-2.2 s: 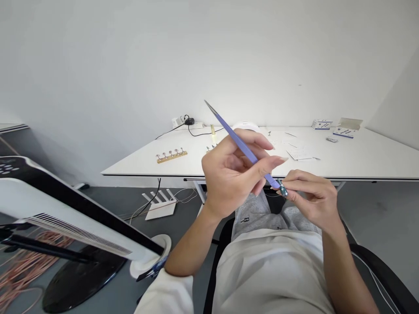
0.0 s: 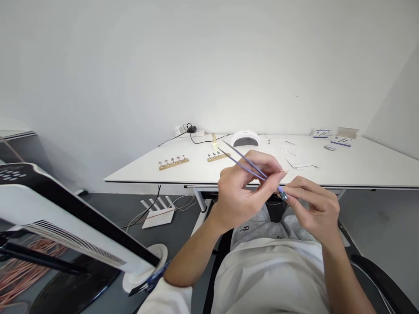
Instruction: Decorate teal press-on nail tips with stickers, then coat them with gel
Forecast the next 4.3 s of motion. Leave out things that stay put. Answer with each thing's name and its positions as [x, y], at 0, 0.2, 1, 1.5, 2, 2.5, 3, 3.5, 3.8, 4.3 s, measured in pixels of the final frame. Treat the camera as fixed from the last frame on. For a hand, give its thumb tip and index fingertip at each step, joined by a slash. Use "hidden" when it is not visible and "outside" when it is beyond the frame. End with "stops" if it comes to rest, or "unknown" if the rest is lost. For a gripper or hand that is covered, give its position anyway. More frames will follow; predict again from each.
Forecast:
purple tweezers: [249, 167] [248, 167] [251, 170] [251, 174] [256, 177] [241, 182] [243, 186] [214, 157] [210, 155] [209, 154]
teal nail tip on a small stand: hidden hidden hidden hidden hidden hidden hidden [288, 170] [275, 166] [269, 168]
left hand: [281, 174]/[281, 174] [281, 173]/[281, 173] [283, 173]/[284, 171] [280, 171]/[283, 171] [278, 172]/[284, 174] [277, 168]/[281, 172] [277, 172]/[284, 173] [253, 145]/[246, 149] [247, 141]/[242, 146] [247, 141]/[241, 144]
right hand: [286, 193]/[275, 196] [287, 193]/[274, 197] [289, 192]/[277, 192] [290, 191]/[279, 191] [289, 192]/[279, 192] [289, 191]/[285, 188] [292, 191]/[284, 189] [286, 174]/[282, 172] [270, 167]/[272, 169] [265, 169]/[266, 169]

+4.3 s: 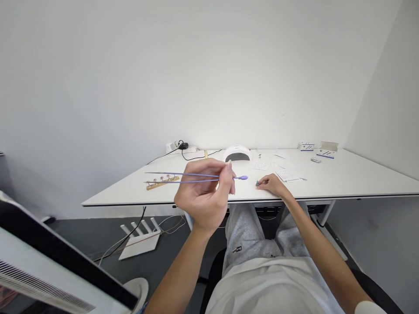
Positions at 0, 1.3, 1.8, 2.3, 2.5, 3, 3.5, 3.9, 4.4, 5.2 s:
purple tweezers: [196, 178] [240, 175] [260, 183] [267, 188] [271, 191] [266, 195] [244, 185] [244, 185] [242, 180] [249, 182]
white sticker sheet with dense rows of small decals: [293, 174] [322, 167] [299, 196] [297, 195] [299, 196] [296, 197] [313, 192] [325, 190] [322, 169] hidden
white sticker sheet with star decals: hidden [292, 175] [292, 175] [292, 175] [292, 175] [292, 175] [292, 175] [292, 175] [292, 175] [303, 174]
left hand: [231, 163]/[226, 167] [252, 172]/[252, 169] [267, 184]/[269, 180] [271, 192]/[269, 195] [275, 196]/[270, 203] [272, 196]/[265, 205] [250, 183]/[245, 191] [250, 182]/[245, 191] [246, 181]/[241, 190] [253, 183]/[249, 191]
right hand: [256, 183]/[257, 183] [316, 164]/[316, 163] [291, 184]/[287, 182] [290, 184]/[286, 184] [294, 183]/[287, 186] [292, 184]/[287, 197] [307, 179]/[300, 184] [317, 179]/[312, 182] [321, 164]/[324, 166] unknown

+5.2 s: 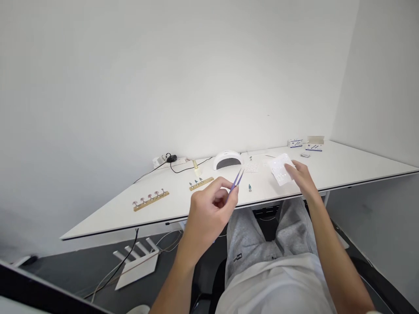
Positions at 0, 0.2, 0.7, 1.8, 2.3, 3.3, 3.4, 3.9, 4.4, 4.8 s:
purple tweezers: [232, 188] [244, 197] [250, 204] [253, 207] [253, 211] stops
white sticker sheet with star decals: [273, 176] [270, 177] [280, 185] [287, 187] [293, 184] [291, 186] [291, 186] [290, 187] [288, 190] [288, 191]
left hand: [236, 190]/[233, 199] [247, 196]/[244, 206] [255, 204]/[250, 215] [256, 206]/[251, 217] [257, 209]/[252, 220] [257, 208]/[254, 219] [257, 208]/[253, 219] [257, 208]/[253, 220] stops

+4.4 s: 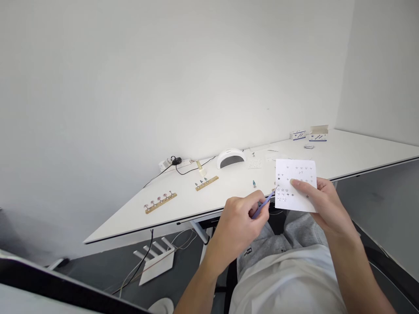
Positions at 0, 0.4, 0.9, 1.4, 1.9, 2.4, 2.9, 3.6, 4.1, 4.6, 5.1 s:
purple tweezers: [260, 208] [261, 208] [261, 209] [260, 209] [261, 210] [261, 209] [261, 210] [261, 210] [261, 209] [261, 206] [258, 187]
white sticker sheet with star decals: [296, 185] [296, 185] [297, 185] [297, 185] [298, 186] [298, 185] [299, 186] [298, 185] [299, 184] [299, 182] [288, 180]
left hand: [264, 205]/[261, 215] [266, 205]/[262, 216] [266, 205]/[262, 216] [266, 206]/[262, 217] [267, 206]/[263, 218] [266, 204]/[263, 215] [267, 206]/[263, 217] [267, 206]/[263, 217] [267, 204]/[264, 215] [267, 203]/[264, 212] [264, 189]/[262, 197]
right hand: [290, 178]/[287, 184] [290, 179]/[288, 183] [291, 179]/[287, 181] [291, 179]/[287, 181] [291, 180]/[288, 183] [292, 179]/[289, 183] [292, 180]/[290, 184] [291, 180]/[289, 182] [292, 179]/[289, 180] [293, 177]/[290, 179] [294, 171]/[282, 172]

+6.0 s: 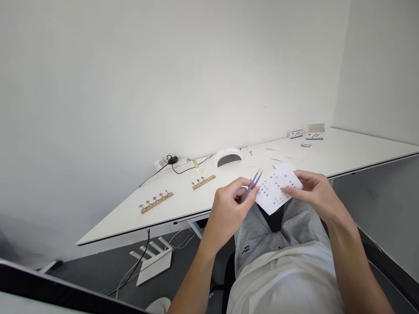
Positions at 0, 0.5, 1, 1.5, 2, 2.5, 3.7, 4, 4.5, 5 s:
purple tweezers: [249, 189] [249, 189] [267, 204] [265, 206] [264, 207] [264, 208] [264, 208] [263, 208] [251, 203] [248, 190]
white sticker sheet with star decals: [278, 188] [277, 198] [285, 195] [281, 197] [281, 199] [281, 200] [278, 202] [276, 204] [279, 198] [279, 174]
tiny metallic sticker: hidden hidden hidden hidden hidden hidden [280, 185] [277, 187] [268, 182] [262, 174]
left hand: [257, 189]/[255, 196] [255, 190]/[255, 194] [271, 201]/[264, 221] [269, 201]/[261, 222] [267, 202]/[260, 221] [267, 204]/[259, 223] [268, 204]/[262, 224] [267, 203]/[261, 221] [259, 200]/[256, 216] [254, 192]/[257, 205]
right hand: [282, 189]/[279, 177] [274, 189]/[273, 183] [281, 184]/[284, 189] [280, 184]/[289, 196] [281, 185]/[292, 198] [280, 186]/[293, 198] [280, 186]/[291, 200] [276, 190]/[286, 203] [280, 184]/[286, 195] [281, 168]/[284, 164]

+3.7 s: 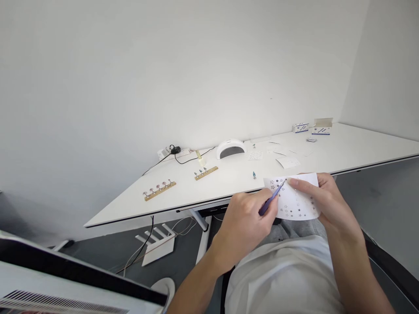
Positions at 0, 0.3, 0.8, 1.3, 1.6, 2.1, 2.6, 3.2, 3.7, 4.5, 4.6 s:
purple tweezers: [269, 201] [268, 201] [256, 196] [253, 183] [259, 183] [260, 201] [273, 211] [280, 215] [279, 216] [277, 210] [277, 210]
white sticker sheet with star decals: [293, 196] [290, 198] [291, 192] [284, 168] [283, 170] [289, 168] stops
tiny metallic sticker: [286, 180] [284, 181] [274, 175] [268, 167] [275, 167] [285, 187] [300, 199] [312, 204] [310, 206] [305, 200] [305, 200]
left hand: [273, 198]/[267, 217] [272, 197]/[266, 214] [264, 193]/[261, 209] [259, 185]/[261, 198] [260, 186]/[264, 199] [265, 205]/[275, 205] [272, 209]/[280, 200] [271, 210]/[285, 202] [266, 211]/[284, 202] [266, 205]/[280, 197] [266, 205]/[280, 197]
right hand: [287, 180]/[297, 195] [282, 184]/[292, 198] [287, 178]/[291, 190] [284, 163]/[288, 159] [287, 163]/[290, 159] [291, 159]/[290, 159] [304, 190]/[301, 187] [308, 202]/[309, 198] [312, 202]/[314, 203] [307, 203]/[305, 202] [304, 204]/[304, 202]

